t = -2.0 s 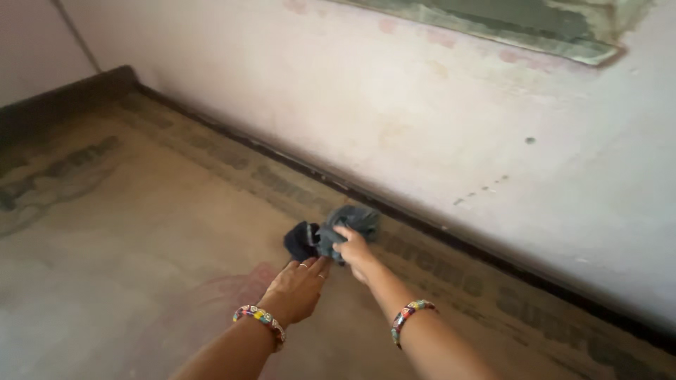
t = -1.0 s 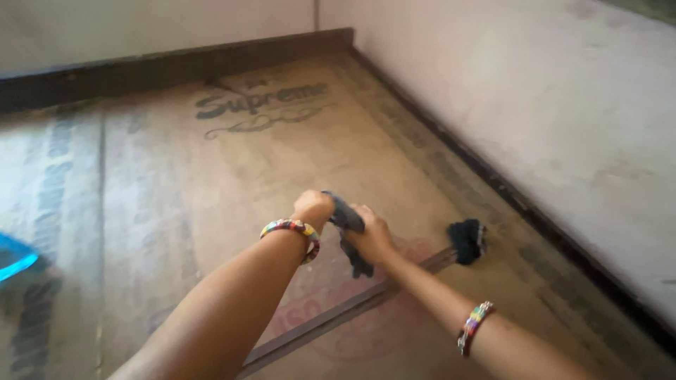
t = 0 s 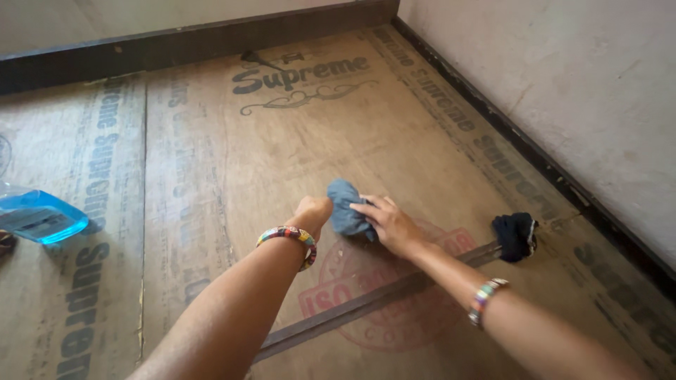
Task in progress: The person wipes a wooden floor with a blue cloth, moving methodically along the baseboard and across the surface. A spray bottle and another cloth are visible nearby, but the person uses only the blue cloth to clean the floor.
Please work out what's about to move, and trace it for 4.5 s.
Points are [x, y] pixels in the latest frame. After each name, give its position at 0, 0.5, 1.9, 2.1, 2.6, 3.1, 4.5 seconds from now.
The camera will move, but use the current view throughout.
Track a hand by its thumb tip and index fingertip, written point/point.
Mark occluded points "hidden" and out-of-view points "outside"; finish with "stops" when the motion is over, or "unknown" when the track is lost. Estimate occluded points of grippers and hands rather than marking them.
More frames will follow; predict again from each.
blue-grey cloth: [350, 210] [370, 259] [285, 238] [305, 207] [217, 317] [271, 218] [380, 197]
left hand: [327, 203]/[322, 212] [325, 201]/[317, 208] [269, 225]/[268, 224] [265, 224]/[258, 229] [197, 232]/[170, 239] [218, 233]/[201, 237] [381, 177]/[365, 181]
right hand: [369, 219]/[352, 205] [403, 262]/[373, 251] [319, 252]/[291, 246] [330, 220]/[312, 209] [221, 350]/[200, 340] [307, 236]/[280, 229] [375, 207]/[387, 183]

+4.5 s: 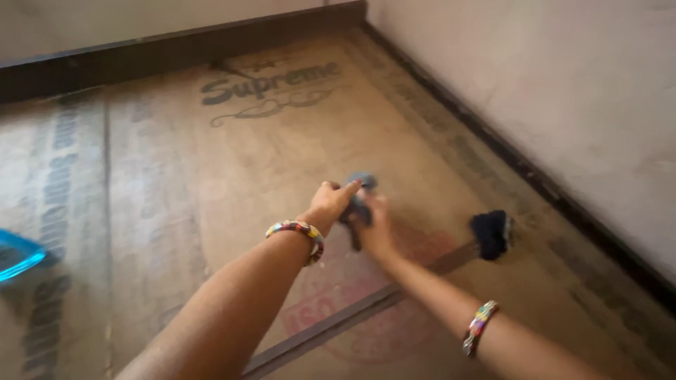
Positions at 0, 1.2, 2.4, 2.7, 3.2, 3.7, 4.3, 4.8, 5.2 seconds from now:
blue-grey cloth: [357, 205] [372, 223] [325, 169] [388, 189] [394, 205] [337, 170] [342, 195] [409, 195] [396, 185]
left hand: [356, 185]/[340, 189] [393, 258]/[414, 241] [341, 180]/[355, 158] [397, 202]/[418, 188] [411, 231]/[433, 214] [344, 180]/[365, 160] [363, 218]/[378, 198] [444, 223]/[452, 205] [426, 208]/[438, 191]
right hand: [353, 215]/[362, 190] [438, 260]/[447, 238] [442, 261]/[450, 240] [442, 266]/[450, 246] [439, 260]/[454, 232] [438, 260]/[450, 234] [439, 256]/[450, 231] [438, 251]/[462, 227] [440, 249]/[449, 224]

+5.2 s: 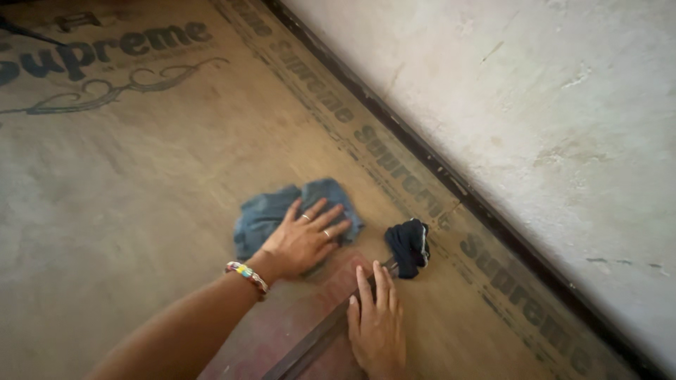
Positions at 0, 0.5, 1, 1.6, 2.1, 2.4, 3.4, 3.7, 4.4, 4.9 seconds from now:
blue-grey cloth: [296, 220] [224, 203] [275, 260] [188, 221] [237, 289] [178, 236] [193, 233] [164, 219] [199, 267] [143, 232]
left hand: [334, 247]/[347, 221] [250, 204]/[258, 179] [299, 293]/[323, 264] [208, 220]/[226, 197] [269, 330]/[289, 295] [212, 252]/[223, 223] [231, 246]/[237, 216] [180, 217]/[193, 193] [228, 293]/[242, 255] [179, 242]/[179, 207]

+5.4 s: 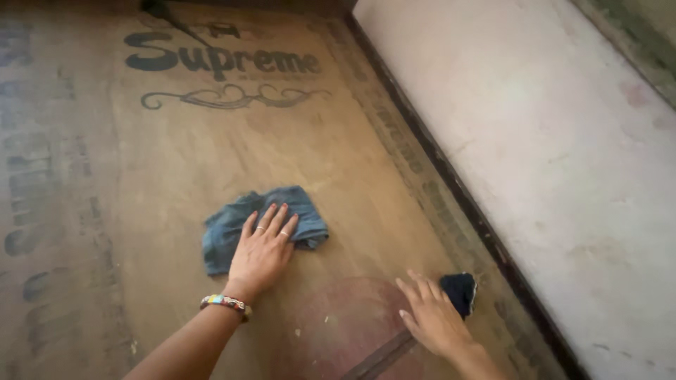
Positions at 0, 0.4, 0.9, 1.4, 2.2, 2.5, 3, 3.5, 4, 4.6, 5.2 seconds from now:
blue-grey cloth: [264, 227] [262, 231] [260, 241] [223, 242] [93, 326] [132, 207] outside [48, 237] [113, 334] [110, 242] [192, 274]
left hand: [289, 244]/[292, 214] [290, 255]/[289, 219] [206, 286]/[231, 257] [74, 333]/[91, 315] outside outside outside outside outside [47, 321]/outside [103, 281]/[50, 272]
right hand: [404, 314]/[400, 277] [350, 296]/[320, 268] [274, 278]/[240, 250] [227, 234]/[206, 219] [126, 345]/[67, 343] [134, 217]/[110, 197] outside [28, 272]/outside [144, 337]/[91, 365] [126, 272]/[82, 264] [233, 274]/[188, 281]

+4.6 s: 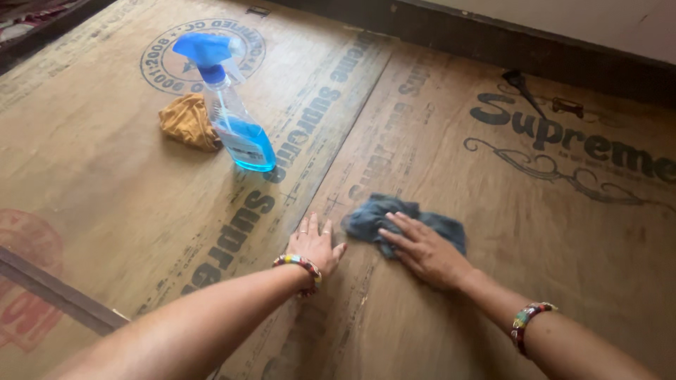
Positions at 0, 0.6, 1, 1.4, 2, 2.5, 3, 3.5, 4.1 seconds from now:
blue-grey cloth: [404, 227] [440, 290] [458, 337] [478, 259] [470, 299] [492, 227] [497, 320] [513, 233] [667, 364]
left hand: [344, 247]/[327, 220] [382, 247]/[364, 222] [388, 260]/[367, 229] [390, 257]/[369, 226] [391, 257]/[370, 226] [391, 257]/[370, 226] [390, 257]/[369, 225] [391, 259]/[370, 228] [386, 262]/[363, 230]
right hand: [398, 253]/[383, 229] [468, 318]/[436, 293] outside/[442, 344] [477, 288]/[462, 259] [477, 338]/[458, 304] [510, 250]/[488, 224] [511, 355]/[490, 316] [540, 247]/[535, 232] [660, 329]/outside

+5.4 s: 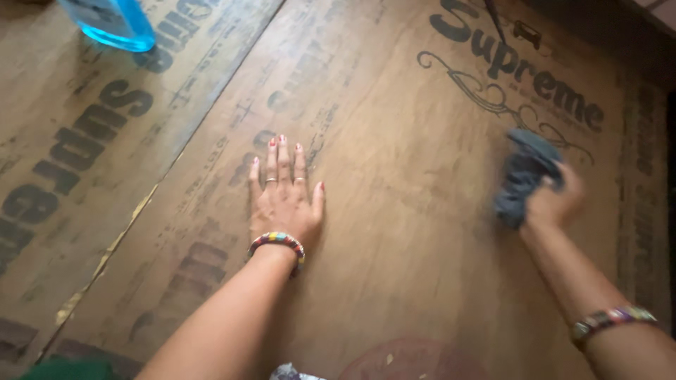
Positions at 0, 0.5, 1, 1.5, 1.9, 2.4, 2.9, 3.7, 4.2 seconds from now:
blue-grey cloth: [527, 175] [478, 190] [369, 198] [422, 155] [379, 131] [359, 134] [389, 132] [454, 148] [456, 171]
right hand: [546, 181]/[554, 165] [475, 198]/[488, 180] [416, 229]/[385, 206] [458, 197]/[426, 163] [420, 174]/[391, 137] [386, 173]/[358, 148] [430, 174]/[406, 148] [490, 195]/[465, 163] [495, 221]/[465, 180]

